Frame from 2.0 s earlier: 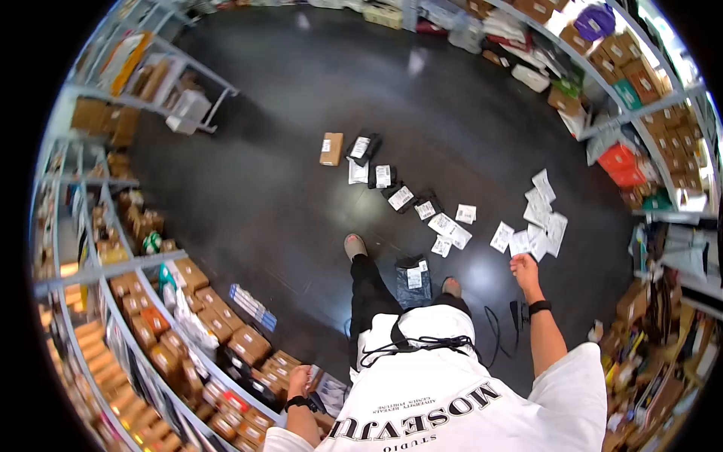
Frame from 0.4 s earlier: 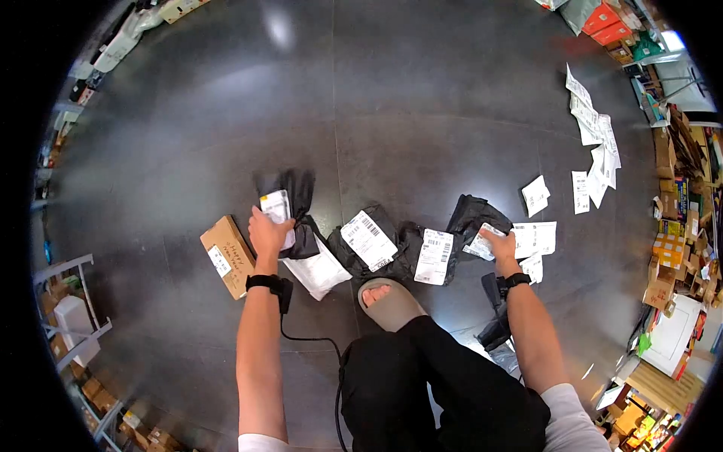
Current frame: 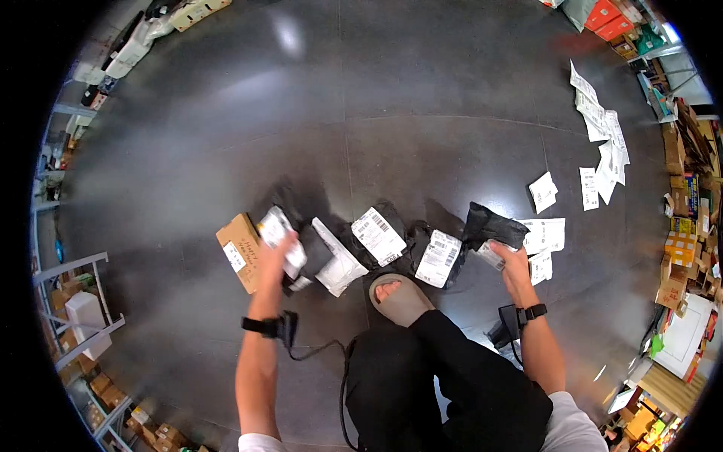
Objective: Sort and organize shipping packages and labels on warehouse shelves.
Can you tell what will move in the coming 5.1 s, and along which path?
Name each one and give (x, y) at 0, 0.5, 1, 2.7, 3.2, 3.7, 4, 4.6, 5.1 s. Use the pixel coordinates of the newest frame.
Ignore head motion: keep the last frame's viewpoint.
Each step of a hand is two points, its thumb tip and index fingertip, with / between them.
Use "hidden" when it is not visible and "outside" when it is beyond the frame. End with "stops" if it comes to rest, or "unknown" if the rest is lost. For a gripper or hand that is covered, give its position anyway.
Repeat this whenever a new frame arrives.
large black mailer labeled 5808: (285, 240) (327, 258) (328, 267) hidden hidden hidden hidden hidden hidden
black mailer labeled 5062: (437, 258) (437, 258) (424, 273) hidden hidden hidden hidden hidden hidden
black mailer labeled 5060: (493, 234) (458, 256) (457, 255) hidden hidden hidden hidden hidden hidden
left hand: (307, 239)/(300, 239) (325, 260)/(314, 256) (319, 265)/(320, 259) unknown
right hand: (500, 244)/(507, 231) (467, 260)/(460, 261) (461, 253)/(455, 250) unknown

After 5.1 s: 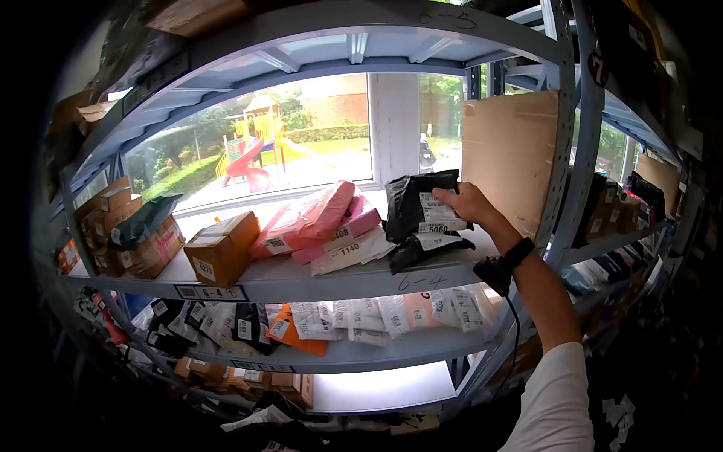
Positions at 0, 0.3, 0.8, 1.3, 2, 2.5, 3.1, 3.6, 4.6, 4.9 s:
large black mailer labeled 5808: (275, 436) (286, 426) hidden hidden hidden hidden (282, 391) (291, 399) (296, 390) (293, 393)
white padded mailer: (258, 419) (277, 412) (287, 394) (285, 394) (275, 385) (278, 380) (292, 376) (294, 378) (302, 374) (328, 392)
black mailer labeled 5062: (429, 249) (429, 249) (429, 249) (429, 249) (443, 198) (448, 177) (459, 265) (448, 246) (402, 238) (402, 238)
black mailer labeled 5060: (425, 203) (458, 183) (468, 228) (468, 228) (468, 228) (468, 228) (468, 228) (468, 228) (468, 228) (457, 227)
left hand: (275, 450)/(251, 436) (294, 444)/(270, 428) (300, 430)/(282, 412) (301, 427)/(281, 413) (279, 417)/(272, 402) (280, 411)/(270, 396) (299, 406)/(289, 391) (298, 412)/(287, 394) (299, 410)/(287, 397) (290, 403)/(293, 395)
right hand: (433, 189)/(443, 195) (473, 160)/(478, 158) (457, 192)/(458, 169) (431, 275)/(425, 244) (473, 166)/(462, 166) (457, 141)/(444, 141) (442, 216)/(441, 217) (404, 201)/(429, 199) (434, 217)/(431, 201) (467, 221)/(464, 217)

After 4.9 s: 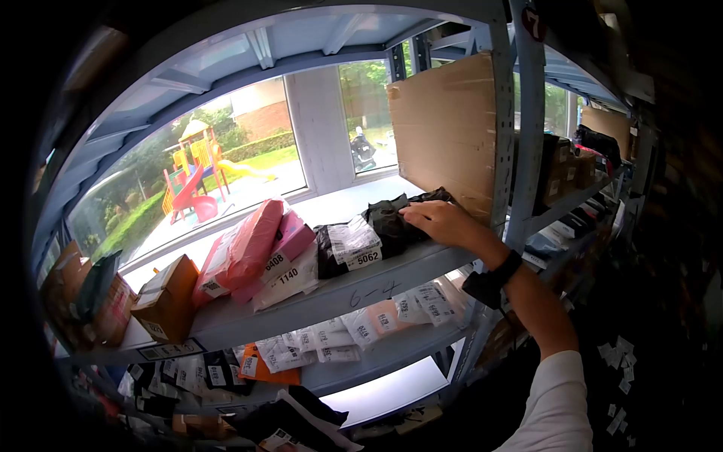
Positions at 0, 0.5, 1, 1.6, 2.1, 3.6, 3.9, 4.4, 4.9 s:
large black mailer labeled 5808: (282, 429) (238, 444) hidden hidden hidden (229, 393) (267, 381) (278, 396) (263, 415)
white padded mailer: (316, 420) (267, 419) hidden hidden hidden (257, 380) (298, 349) (311, 337) (406, 251)
black mailer labeled 5064: (316, 405) (274, 389) (166, 405) (121, 340) (315, 218) (318, 243) stops
black mailer labeled 5060: (407, 219) (409, 237) stops
left hand: (283, 440)/(283, 431) (242, 451)/(233, 417) unknown
right hand: (415, 212)/(411, 208) (333, 411)/(306, 367) (158, 413)/(161, 401) (116, 337)/(122, 333) (385, 196)/(388, 183) (411, 235)/(400, 212) (315, 390)/(303, 361) (325, 366)/(315, 351) (434, 272)/(423, 258)

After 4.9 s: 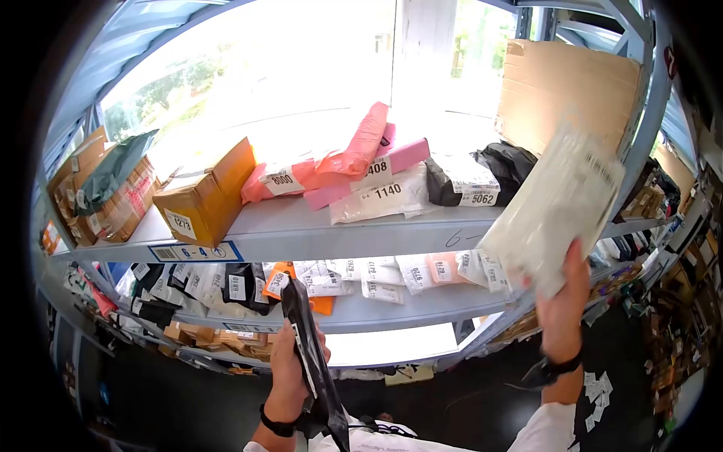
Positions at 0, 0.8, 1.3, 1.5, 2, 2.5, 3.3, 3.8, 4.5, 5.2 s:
large black mailer labeled 5808: (313, 356) (294, 343) (216, 341) (127, 289) (119, 159) (130, 174) (112, 184) (119, 174) (111, 180) (107, 188)
white padded mailer: (556, 209) (475, 161) stops
yellow-brown box labeled 4273: (204, 194) (204, 194) (204, 194) (204, 194) (204, 194) (204, 194) (131, 221) (127, 218) (118, 219) (113, 221)
flat cardboard box labeled 4489: hidden hidden hidden hidden hidden (76, 203) (76, 203) (76, 203) (81, 178) (63, 194)
green mailer labeled 6011: (114, 172) (114, 172) (114, 172) (114, 172) (114, 172) (114, 172) (114, 172) (102, 178) (97, 183) (97, 183)
taped cardboard box labeled 0961: (123, 205) (123, 205) (123, 205) (123, 205) (123, 205) (123, 205) (123, 205) (107, 215) stops
left hand: (286, 317)/(309, 302) (261, 319)/(281, 310) (196, 341)/(199, 311) (119, 297)/(128, 263) (131, 146)/(151, 129) (124, 177)/(155, 149) (117, 261)/(99, 237) (97, 229)/(88, 214) (79, 197)/(76, 183) (59, 215)/(52, 193)
right hand: (575, 238)/(555, 221) (512, 144)/(512, 138) (261, 373)/(272, 363) (162, 310)/(176, 308) (163, 118)/(174, 124) (189, 134)/(213, 147) (128, 180)/(155, 173) (133, 178)/(151, 169) (123, 184)/(142, 175) (73, 204)/(52, 188)

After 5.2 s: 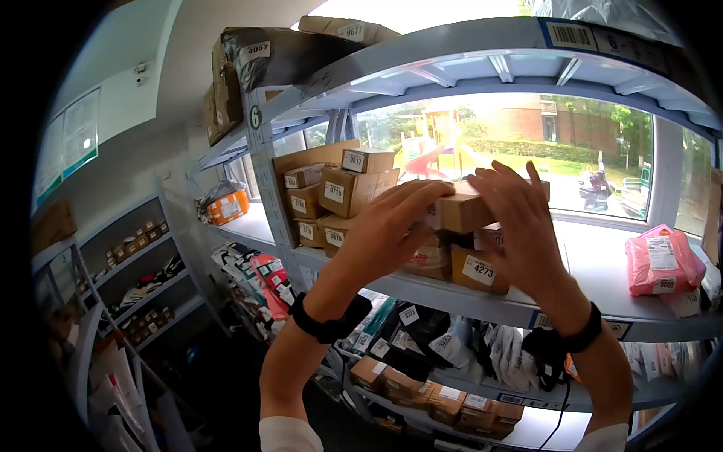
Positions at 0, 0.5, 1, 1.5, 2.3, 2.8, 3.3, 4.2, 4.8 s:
flat cardboard box labeled 4489: (480, 206) (556, 174) (524, 189) (540, 184) (545, 281) (600, 252) (288, 172) (286, 157) (297, 179)
small cardboard box labeled 8484: (303, 176) (303, 176) (303, 176) (303, 176) (303, 176) (303, 176) (303, 176) (303, 174) (242, 180)
left hand: (426, 223)/(438, 185) (357, 190)/(341, 163) (349, 192)/(326, 175) (341, 194)/(323, 171) (391, 249)/(391, 224) (362, 288)/(361, 264) (280, 256)/(276, 235) (289, 189)/(281, 175) (228, 190)/(226, 178)
right hand: (490, 229)/(477, 184) (554, 198)/(571, 181) (515, 209)/(535, 197) (545, 201)/(560, 180) (566, 278)/(568, 261) (626, 265)/(628, 243) (309, 166)/(293, 150) (312, 146)/(304, 136) (308, 168)/(303, 155)

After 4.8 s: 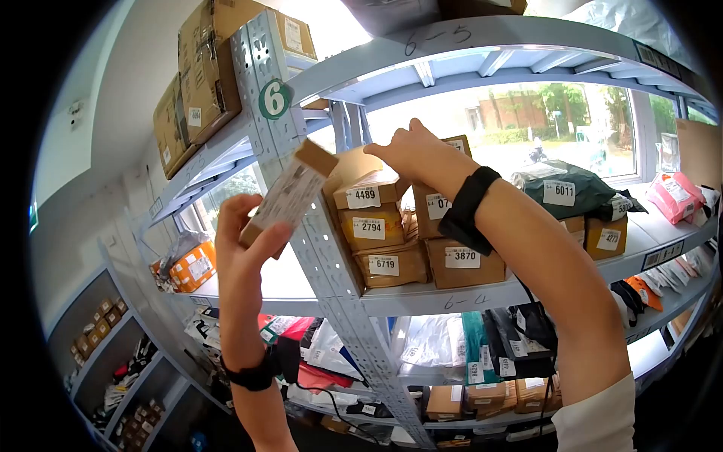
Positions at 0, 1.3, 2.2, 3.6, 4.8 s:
left hand: (285, 214)/(265, 192) (525, 423)/(518, 429) unknown
right hand: (392, 168)/(373, 151) outside unknown

